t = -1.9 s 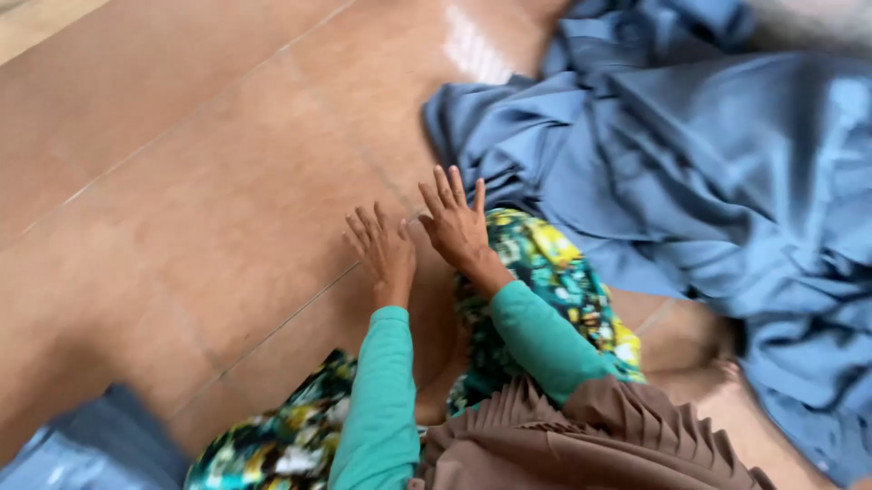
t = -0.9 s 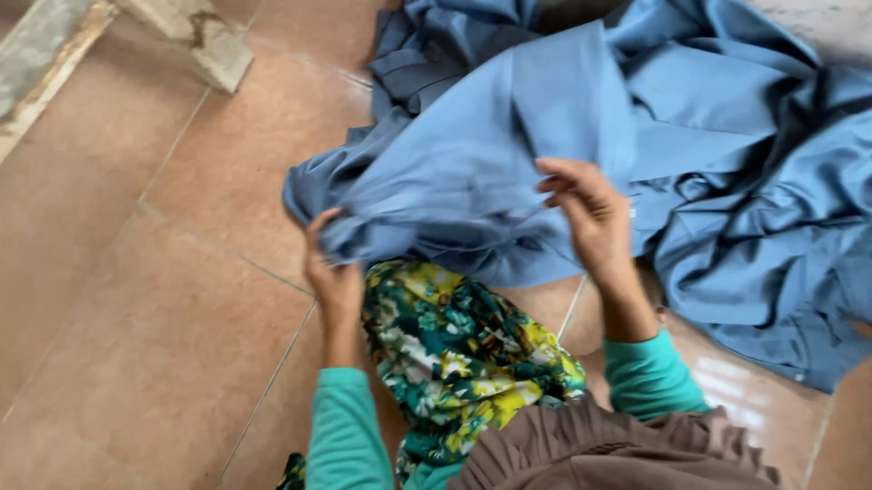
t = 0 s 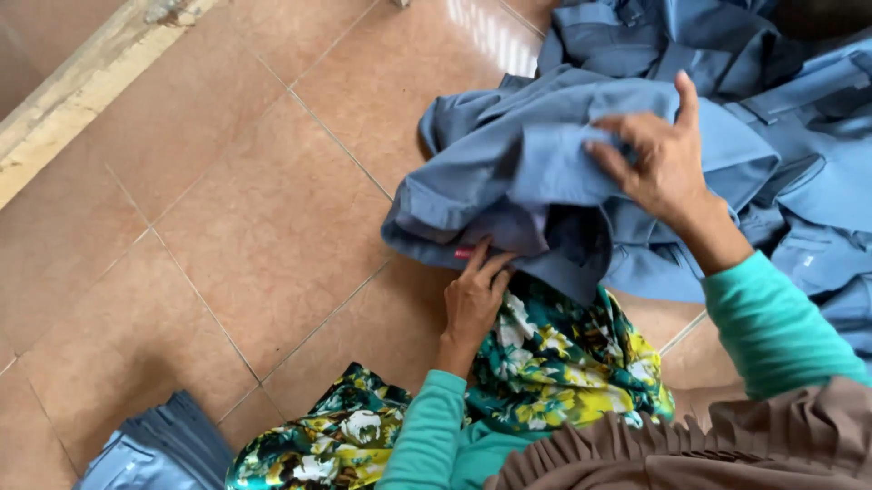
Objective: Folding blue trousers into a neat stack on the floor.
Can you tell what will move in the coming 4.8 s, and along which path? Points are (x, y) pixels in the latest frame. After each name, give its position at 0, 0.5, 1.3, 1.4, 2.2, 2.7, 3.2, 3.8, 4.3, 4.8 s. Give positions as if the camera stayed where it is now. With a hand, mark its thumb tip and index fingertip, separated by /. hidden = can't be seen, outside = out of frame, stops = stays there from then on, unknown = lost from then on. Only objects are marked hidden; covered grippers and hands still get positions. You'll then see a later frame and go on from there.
blue trousers: (586, 170) (574, 173) (507, 198) (479, 201) (385, 249) (380, 256) (328, 278) (204, 275) (291, 288) (302, 279)
left hand: (505, 274)/(511, 257) (371, 278)/(378, 270) (319, 265)/(289, 294) (244, 266)/(240, 296) (311, 293)/(360, 309) (171, 366)/(190, 344) (226, 365)/(243, 384) (10, 414)/(19, 392) (228, 393)/(224, 395) (324, 321)/(302, 304)
right hand: (590, 144)/(599, 124) (418, 177)/(416, 167) (416, 299)/(382, 270) (408, 286)/(371, 262) (386, 308)/(376, 303) (429, 268)/(421, 268) (429, 265)/(421, 262) (362, 147)/(351, 152) (466, 214)/(454, 207) (452, 224)/(466, 207)

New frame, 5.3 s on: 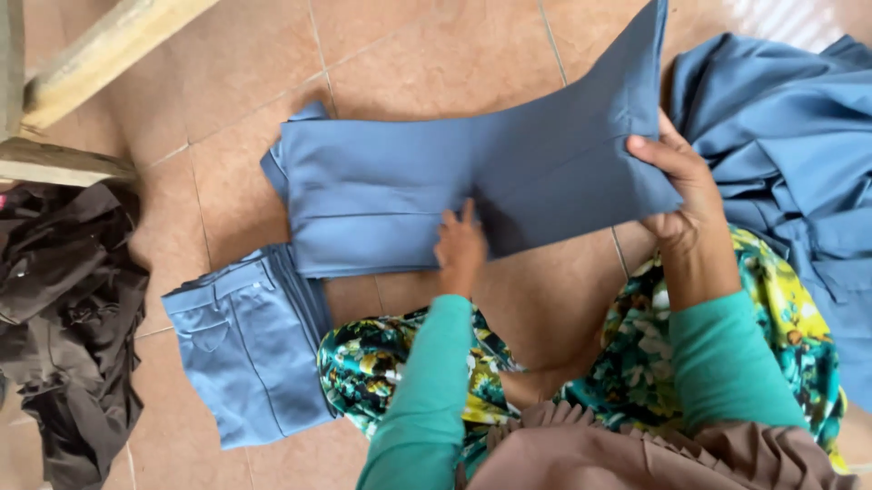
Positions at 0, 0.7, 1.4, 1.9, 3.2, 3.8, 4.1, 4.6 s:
blue trousers: (470, 177) (490, 164) (456, 170) (436, 174) (483, 196) (474, 181) (474, 185) (389, 238)
left hand: (477, 225)/(469, 202) (445, 184)/(471, 181) (452, 217)/(430, 187) (484, 203)/(457, 175) (399, 223)/(398, 217) (417, 241)/(384, 236) (436, 250)/(415, 258) (367, 250)/(367, 233)
right hand: (632, 148)/(634, 94) (497, 166)/(502, 127) (560, 162)/(566, 130) (583, 154)/(598, 124) (474, 214)/(477, 179) (499, 220)/(498, 183) (507, 249)/(518, 193) (496, 287)/(477, 259)

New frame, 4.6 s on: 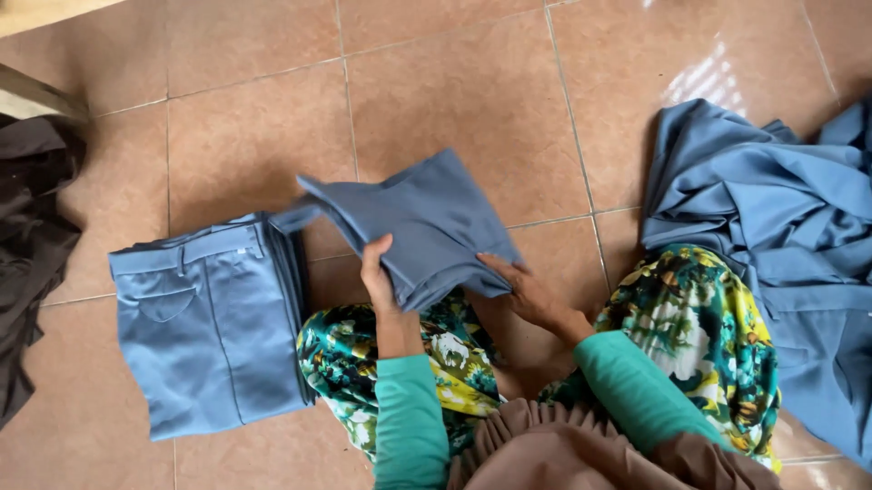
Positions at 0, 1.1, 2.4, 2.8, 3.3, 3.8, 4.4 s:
blue trousers: (416, 229) (491, 230) (210, 354) (196, 360) (184, 354) (184, 354) hidden
left hand: (389, 238)/(386, 222) (472, 284)/(457, 278) (245, 442)/(229, 459) (249, 430)/(190, 464) (308, 303)/(253, 289) (405, 245)/(370, 217) (731, 288)/(754, 241)
right hand: (503, 294)/(487, 265) (573, 234)/(564, 237) (286, 252)/(296, 213) (281, 264)/(268, 227) (309, 265)/(295, 231) (431, 216)/(440, 180) (801, 295)/(870, 280)

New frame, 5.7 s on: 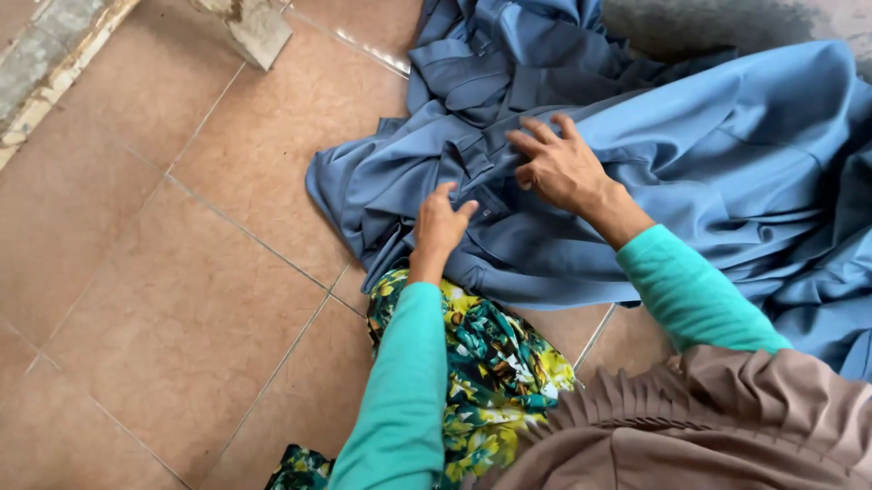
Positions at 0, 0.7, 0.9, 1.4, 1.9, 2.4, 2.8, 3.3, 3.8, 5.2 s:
blue trousers: (654, 184) (623, 205) (615, 208) (493, 196) (278, 241) (286, 341) (239, 441) (229, 461) (202, 489) (208, 458)
left hand: (471, 207)/(453, 190) (413, 230)/(381, 177) (420, 234)/(415, 215) (221, 186)/(216, 159) (81, 429)/(74, 412) outside outside (231, 396)/(222, 380) (182, 421)/(163, 412) (340, 396)/(333, 369)
right hand: (527, 173)/(528, 183) (457, 235)/(469, 230) (455, 242)/(472, 239) (600, 147)/(616, 139) (398, 214)/(399, 216) (321, 372)/(326, 370) outside (385, 279)/(369, 261) (340, 253)/(333, 229) (188, 337)/(135, 276)

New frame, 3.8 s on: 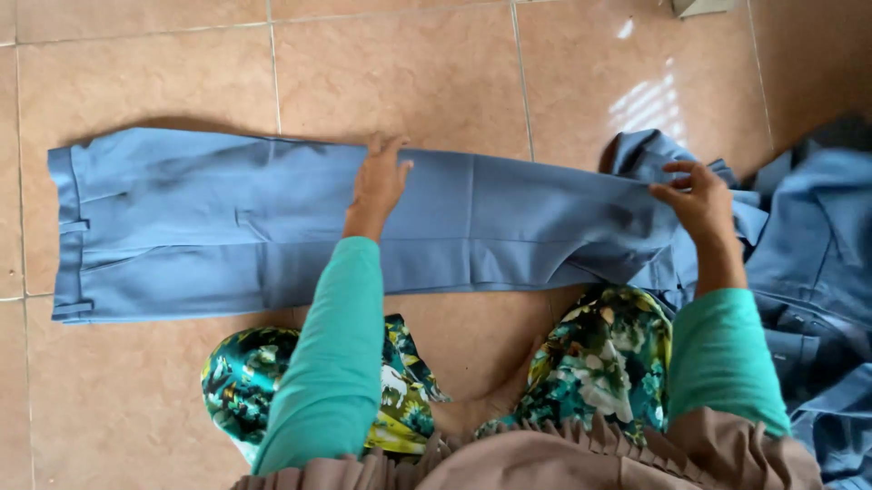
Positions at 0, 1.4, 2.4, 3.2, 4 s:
blue trousers: (368, 225) (424, 215) (363, 223) (387, 224) (427, 213)
left hand: (404, 166)/(403, 146) (532, 277)/(531, 253) (428, 255)/(407, 229) (457, 299)/(426, 252) (412, 257)/(407, 266)
right hand: (656, 192)/(671, 171) (653, 146)/(698, 68) (514, 241)/(526, 215) (542, 221)/(546, 234) (441, 268)/(451, 236)

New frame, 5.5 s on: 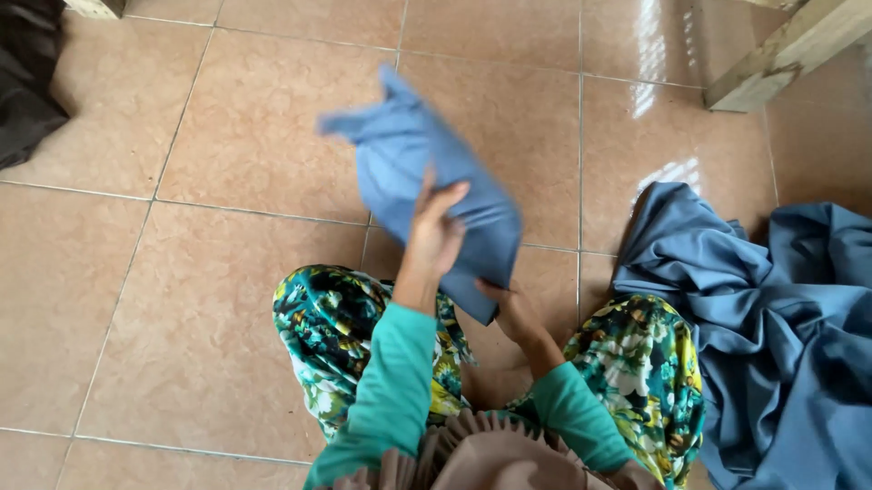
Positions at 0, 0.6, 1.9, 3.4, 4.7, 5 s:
blue trousers: (436, 197) (459, 211) (474, 183) stops
blue trousers: hidden hidden hidden outside (754, 242) (758, 228)
left hand: (458, 193)/(444, 160) (453, 258)/(439, 282) (243, 341)/(194, 358) (750, 408)/(756, 381) (668, 269)/(674, 234) (609, 179)/(614, 182)
right hand: (481, 286)/(487, 267) (499, 272)/(506, 275) (332, 221)/(350, 201) (849, 475)/outside (745, 336)/(766, 306) (745, 297)/(763, 276)

